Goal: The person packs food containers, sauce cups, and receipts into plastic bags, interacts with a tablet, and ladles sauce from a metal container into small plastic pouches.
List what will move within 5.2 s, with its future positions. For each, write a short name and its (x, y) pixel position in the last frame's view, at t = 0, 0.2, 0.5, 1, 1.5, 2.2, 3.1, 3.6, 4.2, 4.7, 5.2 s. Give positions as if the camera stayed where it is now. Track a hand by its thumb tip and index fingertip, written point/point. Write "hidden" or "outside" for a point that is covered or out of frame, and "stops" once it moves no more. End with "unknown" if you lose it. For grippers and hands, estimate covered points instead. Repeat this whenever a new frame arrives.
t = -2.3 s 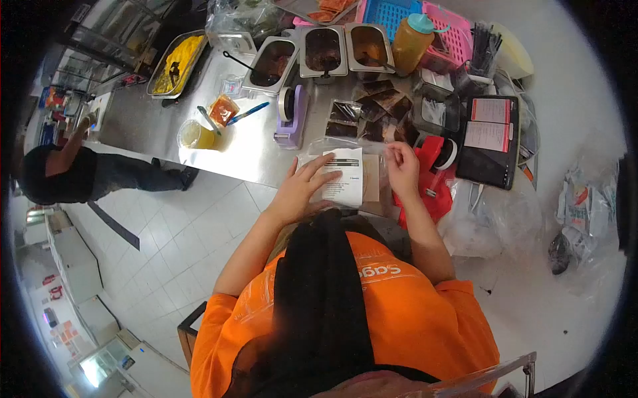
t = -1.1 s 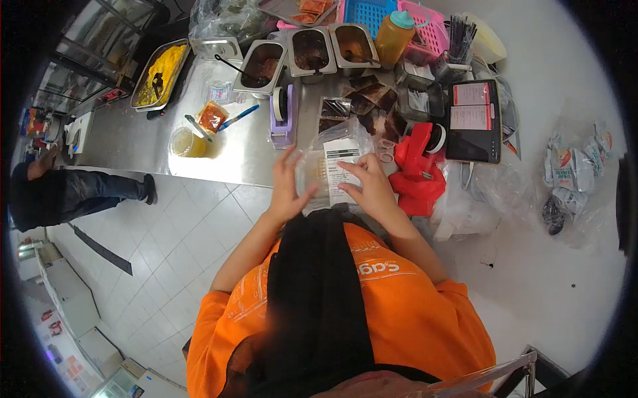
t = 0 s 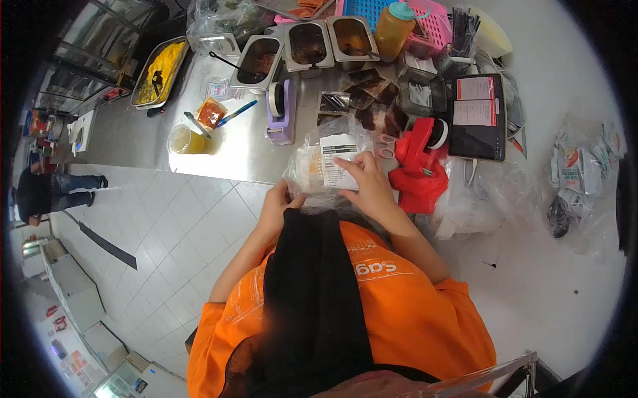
clear bag with food boxes: (321, 164) (319, 165) (324, 167) (325, 169) (345, 169) (349, 166) (344, 165) (328, 176) (342, 163) (357, 150) (353, 146)
white paper receipt: (339, 161) (339, 161) (340, 163) (338, 164) (339, 166) (339, 160) (338, 150) (336, 170) (343, 155) (354, 140) (351, 141)
wrapped black straw: hidden hidden hidden hidden hidden hidden (476, 22) (336, 213) (308, 198) (343, 167) (335, 166)
left hand: (304, 194)/(299, 188) (301, 185)/(291, 185) (298, 190)/(299, 182) (322, 202)/(323, 178) (321, 184)/(318, 168) (284, 166)/(291, 163) (296, 210)/(295, 188) (289, 223)/(294, 195) (291, 215)/(296, 191) (294, 198)/(293, 175) (298, 200)/(294, 177)
right hand: (344, 193)/(339, 160) (344, 193)/(337, 161) (343, 194)/(338, 161) (342, 194)/(337, 161) (390, 162)/(389, 140) (433, 128)/(431, 114) (477, 10)/(480, 13) (379, 218)/(369, 211) (332, 203)/(321, 198) (410, 62)/(412, 59) (408, 69)/(415, 71)

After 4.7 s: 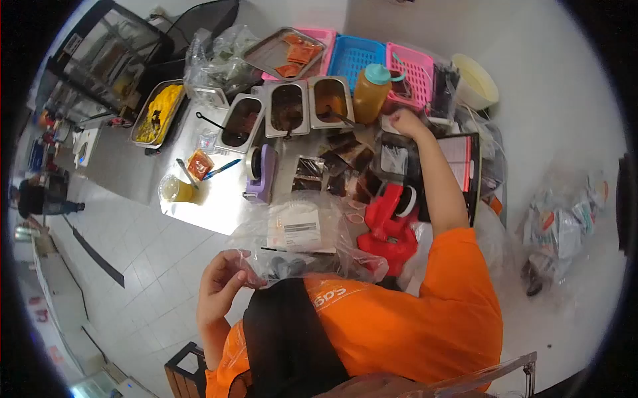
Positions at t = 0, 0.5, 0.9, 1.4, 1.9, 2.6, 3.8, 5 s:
clear bag with food boxes: (303, 237) (300, 233) (307, 235) (308, 236) (301, 255) (285, 262) (322, 244) (310, 255)
white paper receipt: (301, 227) (300, 228) (303, 229) (304, 228) (301, 240) (295, 248) (321, 240) hidden
wrapped black straw: (289, 251) (283, 250) (291, 252) (300, 254) (289, 278) hidden hidden hidden
small clear packet: hidden hidden (389, 128) (393, 123) (418, 107) (314, 282) hidden hidden
crumpled clear bag of supplies: (480, 252) (480, 252) (480, 252) (480, 252) (480, 252) (480, 252) (486, 234) (495, 180)
left hand: (245, 275)/(247, 255) (249, 276)/(249, 257) (256, 273)/(256, 253) (255, 273)/(255, 252) (245, 291)/(250, 269) (233, 289)/(237, 270) (249, 233)/(248, 231) (433, 277)/(444, 232)
right hand: (388, 125)/(390, 121) (387, 130)/(394, 131) (388, 135)/(390, 135) (395, 125)/(396, 123) (425, 109)/(429, 103) (316, 295)/(321, 284) (498, 255)/(510, 252) (461, 294)/(470, 289)

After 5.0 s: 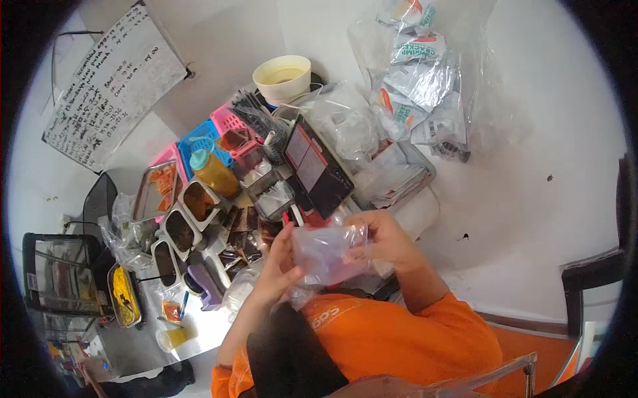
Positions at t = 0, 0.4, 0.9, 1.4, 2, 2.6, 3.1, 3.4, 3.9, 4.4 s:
small clear plastic cup bag: hidden hidden hidden (353, 262) (379, 299) (360, 268) (207, 397) outside outside outside
pack of clear plastic bags: (327, 254) (296, 257) (286, 269) (262, 250) (368, 212) (395, 164) (395, 164) hidden hidden hidden
left hand: (305, 268)/(294, 226) (263, 279)/(239, 253) (251, 304)/(224, 281) (220, 290)/(202, 276) (288, 295)/(265, 263) (291, 327)/(307, 301) (210, 397)/(199, 388) outside outside outside
right hand: (345, 258)/(355, 244) (348, 276)/(353, 258) (320, 298)/(320, 289) (421, 248)/(413, 241) (359, 242)/(357, 244) (359, 221)/(379, 233) outside/(197, 397) outside outside outside

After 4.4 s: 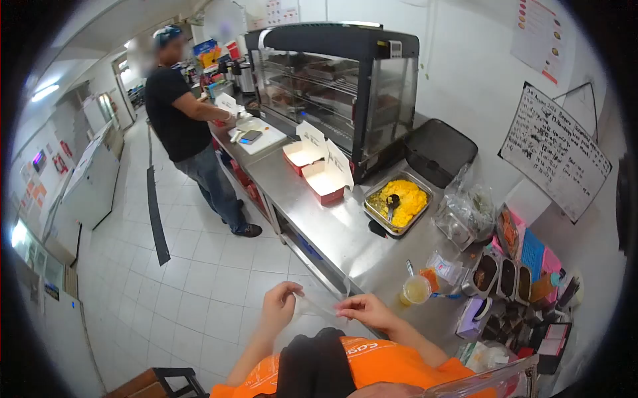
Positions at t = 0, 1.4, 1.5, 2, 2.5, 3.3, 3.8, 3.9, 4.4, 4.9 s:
small clear plastic cup bag: (317, 310) (355, 280) (356, 277) (378, 279) (388, 294) (390, 267) (392, 255) (394, 252) (389, 256) (373, 274)
left hand: (289, 296)/(299, 288) (349, 276)/(348, 270) (351, 273)/(348, 267) (375, 275)/(366, 268) (389, 289)/(386, 287) (376, 256)/(375, 252) (366, 243)/(365, 241) (374, 233)/(370, 233) (378, 245)/(368, 248) (374, 268)/(368, 266)
right hand: (339, 312)/(337, 310) (366, 279)/(361, 273) (368, 277)/(361, 272) (391, 274)/(386, 268) (397, 288)/(395, 282) (411, 271)/(414, 264) (416, 269)/(422, 257) (415, 264)/(420, 257) (415, 263)/(421, 261) (378, 277)/(385, 265)

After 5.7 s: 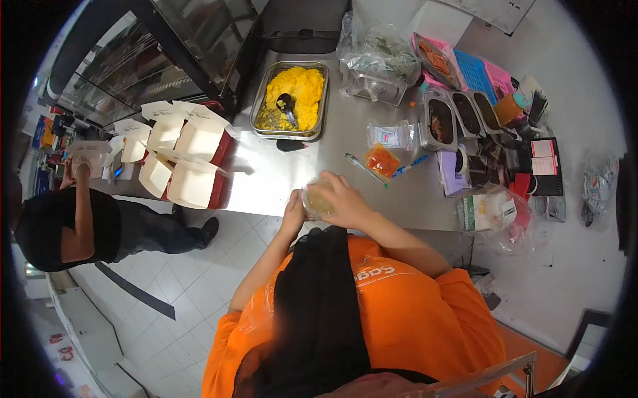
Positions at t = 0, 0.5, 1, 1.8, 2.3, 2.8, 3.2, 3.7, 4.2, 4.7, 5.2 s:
clear bag with food boxes: (495, 214) (495, 214) (495, 214) (495, 214) (495, 214) (495, 214) (495, 214) (495, 214) (493, 217) (499, 212) (484, 204)
small clear plastic cup bag: (311, 204) (321, 200) (321, 191) (314, 197) (318, 196) (313, 197) (310, 195) (302, 193) stops
left hand: (303, 193)/(308, 193) (296, 199)/(296, 200) (307, 202)/(306, 193) (311, 187)/(298, 179) (315, 191)/(313, 189) (307, 184)/(305, 186) (293, 175)/(291, 177) (405, 212)/(416, 190) (516, 248)/(532, 231) (541, 206)/(541, 203) (507, 230)/(518, 204)
right hand: (323, 214)/(313, 186) (348, 193)/(351, 188) (345, 190)/(339, 185) (313, 189)/(309, 186) (317, 181)/(314, 183) (313, 194)/(312, 190) (323, 225)/(322, 221) (500, 241)/(514, 236) (532, 245)/(541, 235) (550, 218)/(555, 198) (538, 222)/(547, 203)

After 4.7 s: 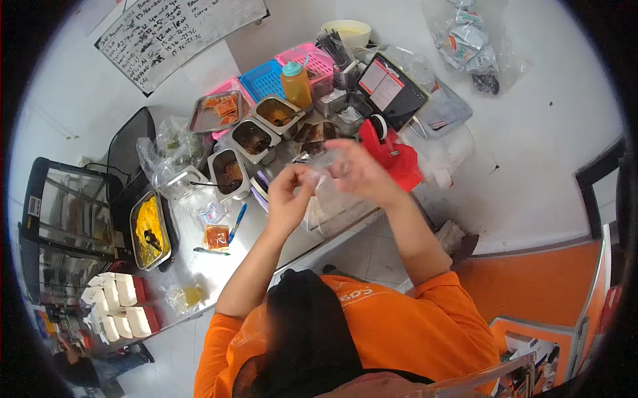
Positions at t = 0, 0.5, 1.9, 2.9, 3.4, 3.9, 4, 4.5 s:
clear bag with food boxes: (334, 199) (325, 199) (233, 256) (187, 305) stops
left hand: (313, 177)/(313, 174) (343, 216)/(337, 178) (202, 301)/(194, 296) (158, 318)/(155, 314) (161, 320)/(156, 319) stops
right hand: (334, 180)/(328, 148) (333, 195)/(321, 165) (239, 224)/(227, 245) (163, 293)/(163, 292) stops

